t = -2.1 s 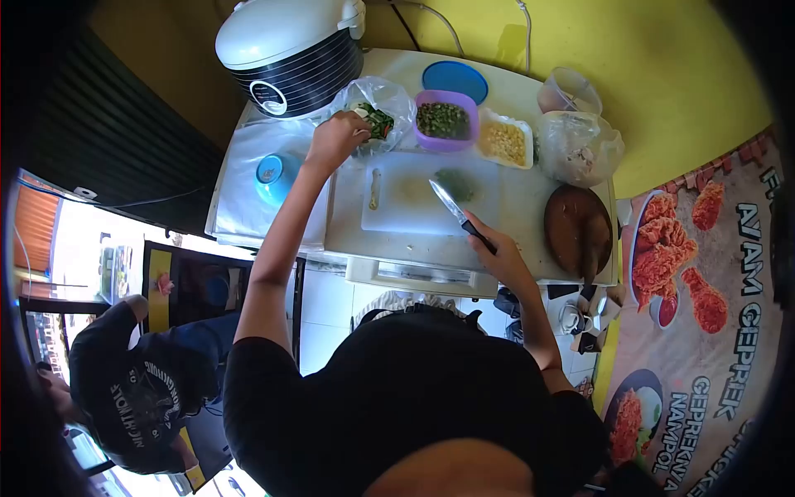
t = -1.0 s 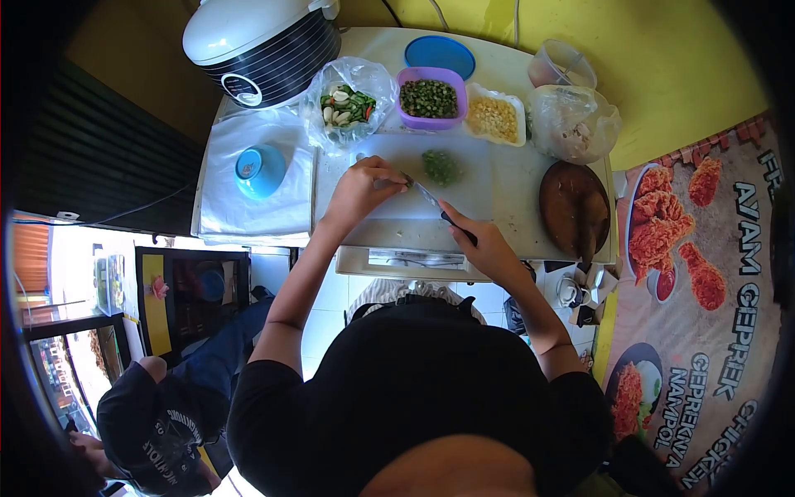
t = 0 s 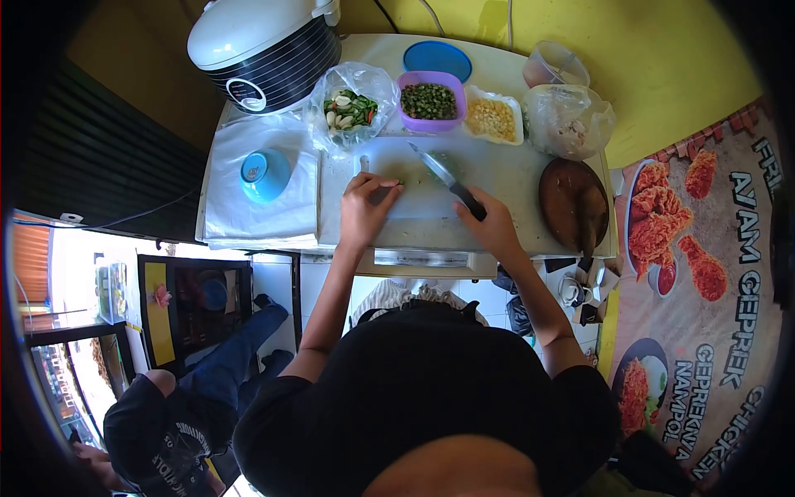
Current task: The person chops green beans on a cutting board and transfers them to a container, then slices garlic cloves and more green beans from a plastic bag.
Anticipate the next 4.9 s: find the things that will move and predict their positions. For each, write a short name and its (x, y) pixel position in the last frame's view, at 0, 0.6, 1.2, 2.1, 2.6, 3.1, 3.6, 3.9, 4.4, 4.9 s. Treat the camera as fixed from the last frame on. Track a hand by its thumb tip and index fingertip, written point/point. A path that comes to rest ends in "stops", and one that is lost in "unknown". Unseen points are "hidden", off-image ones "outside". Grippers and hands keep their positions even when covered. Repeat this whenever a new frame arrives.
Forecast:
black-handled kitchen knife: (451, 184) (473, 132) (565, 132) (445, 204) (450, 209) (445, 206) (440, 204) (463, 203) (452, 202) (440, 207)
small green chili: (393, 184) (395, 187) (403, 188) (410, 181) (409, 180) (408, 181) (408, 181) (416, 176) hidden hidden
left hand: (398, 191)/(394, 183) (398, 191)/(394, 184) (405, 193)/(403, 185) (415, 187)/(408, 182) (410, 187)/(406, 181) (409, 189)/(405, 180) (407, 186)/(404, 179) (410, 182)/(408, 175) (346, 138)/(348, 130) (357, 116)/(353, 110)
right hand: (457, 204)/(458, 183) (477, 162)/(481, 156) (564, 151)/(563, 141) (457, 232)/(448, 203) (461, 232)/(452, 204) (457, 228)/(447, 199) (453, 230)/(443, 199) (469, 228)/(464, 194) (462, 222)/(454, 194) (452, 226)/(442, 197)

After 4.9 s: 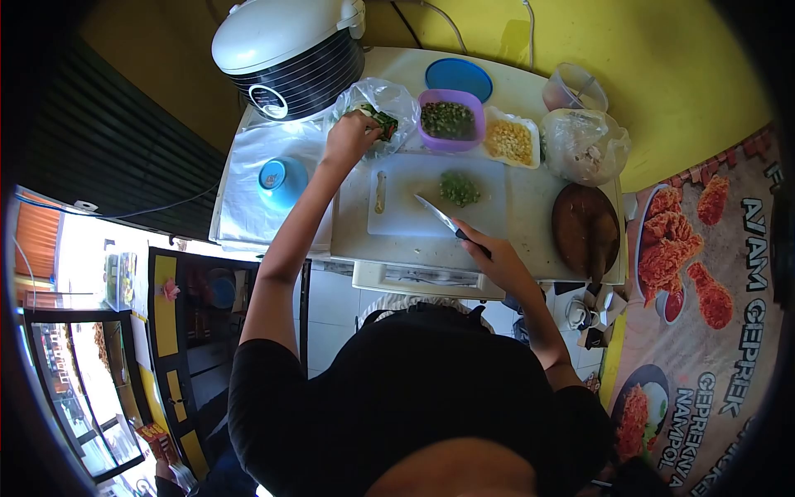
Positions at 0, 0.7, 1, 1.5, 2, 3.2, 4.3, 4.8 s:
black-handled kitchen knife: (453, 227) (472, 226) (471, 225) (465, 225) (465, 225) (464, 221) (461, 222) (453, 219)
left hand: (377, 130)/(374, 124) (429, 206)/(427, 195) stops
right hand: (464, 246)/(457, 217) (479, 242)/(474, 213) (478, 244)/(474, 213) (472, 245)/(468, 214) (472, 246)/(469, 215) (471, 246)/(466, 214) (471, 248)/(465, 217) (467, 253)/(455, 221)

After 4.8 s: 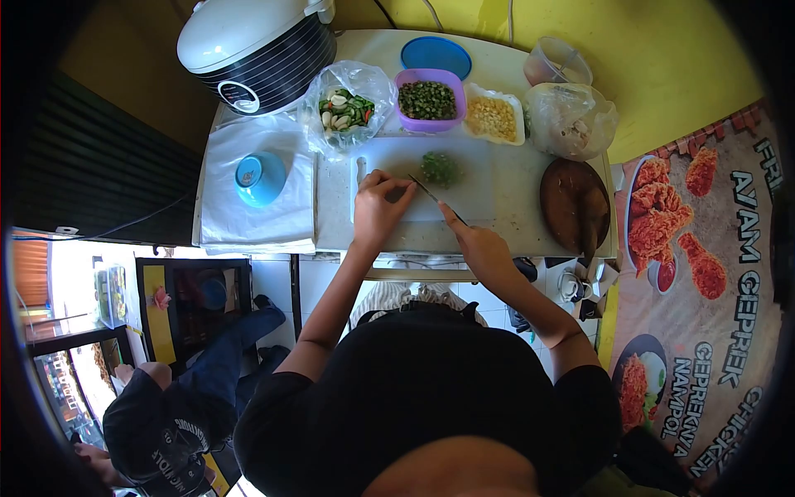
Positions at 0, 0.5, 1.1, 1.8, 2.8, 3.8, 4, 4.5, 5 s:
black-handled kitchen knife: (439, 201) (468, 203) (453, 210) (432, 201) (449, 202) (445, 202) (442, 204) (448, 203) (448, 204)
small green chili: hidden hidden hidden hidden (397, 191) (417, 181) stops
left hand: (411, 189)/(406, 183) (418, 189)/(414, 182) (356, 141)/(352, 129) (355, 98)/(348, 84) (395, 200)/(396, 189) (416, 188)/(411, 182) stops
right hand: (455, 235)/(441, 203) (476, 228)/(472, 196) (463, 231)/(452, 200) (447, 219)/(435, 190) (457, 224)/(453, 195) (461, 237)/(443, 199) (462, 243)/(441, 200) (457, 227)/(451, 193) (457, 229)/(451, 195)

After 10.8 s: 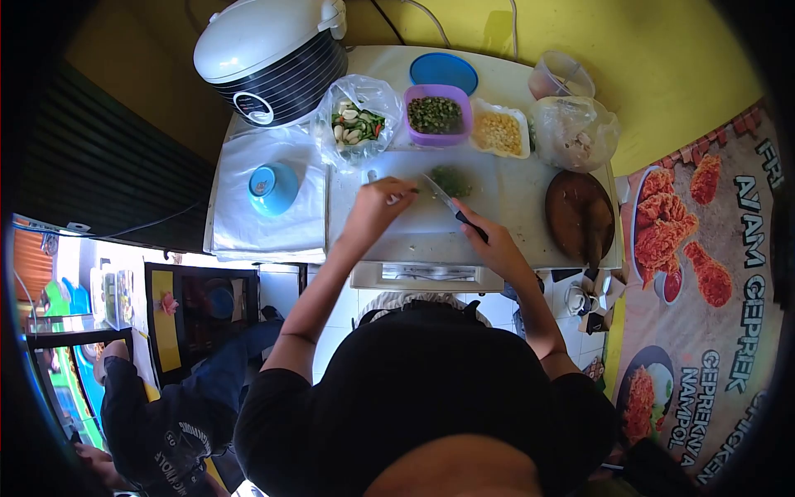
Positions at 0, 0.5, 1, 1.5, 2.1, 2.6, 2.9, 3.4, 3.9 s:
black-handled kitchen knife: (455, 209) (452, 218) (443, 210) (457, 221) (457, 220) (453, 221) (449, 219) (442, 212) (471, 212)
right hand: (464, 229)/(457, 198) (460, 238)/(454, 207) (456, 242)/(446, 211) (467, 245)/(460, 214) (464, 242)/(457, 209) (463, 245)/(454, 212) (462, 247)/(451, 213) (455, 244)/(445, 211) (480, 238)/(475, 205)

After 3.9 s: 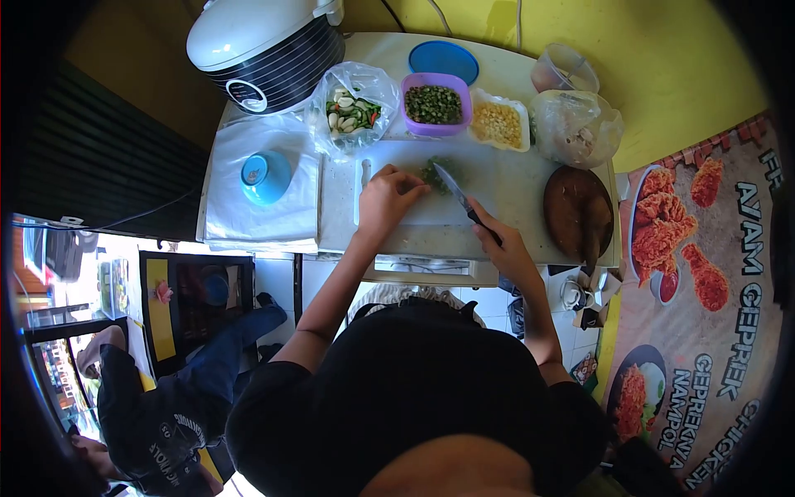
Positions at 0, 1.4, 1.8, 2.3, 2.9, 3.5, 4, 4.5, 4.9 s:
black-handled kitchen knife: (467, 205) (453, 204) (445, 210) (436, 203) (451, 215) (443, 209) (445, 222) (446, 213) (449, 218)
small red chili: (373, 117) (401, 185) (411, 186) stops
left hand: (421, 186)/(418, 182) (404, 194)/(405, 182) (415, 193)/(410, 184) (414, 198)/(410, 192) (414, 196)/(409, 193) (414, 195)/(411, 191) (411, 196)/(408, 191) stops
right hand: (475, 232)/(471, 198) (461, 227)/(456, 194) (454, 233)/(448, 200) (444, 237)/(439, 200) (456, 240)/(452, 206) (451, 239)/(443, 205) (454, 251)/(446, 217) (453, 235)/(446, 203) (458, 244)/(450, 213)

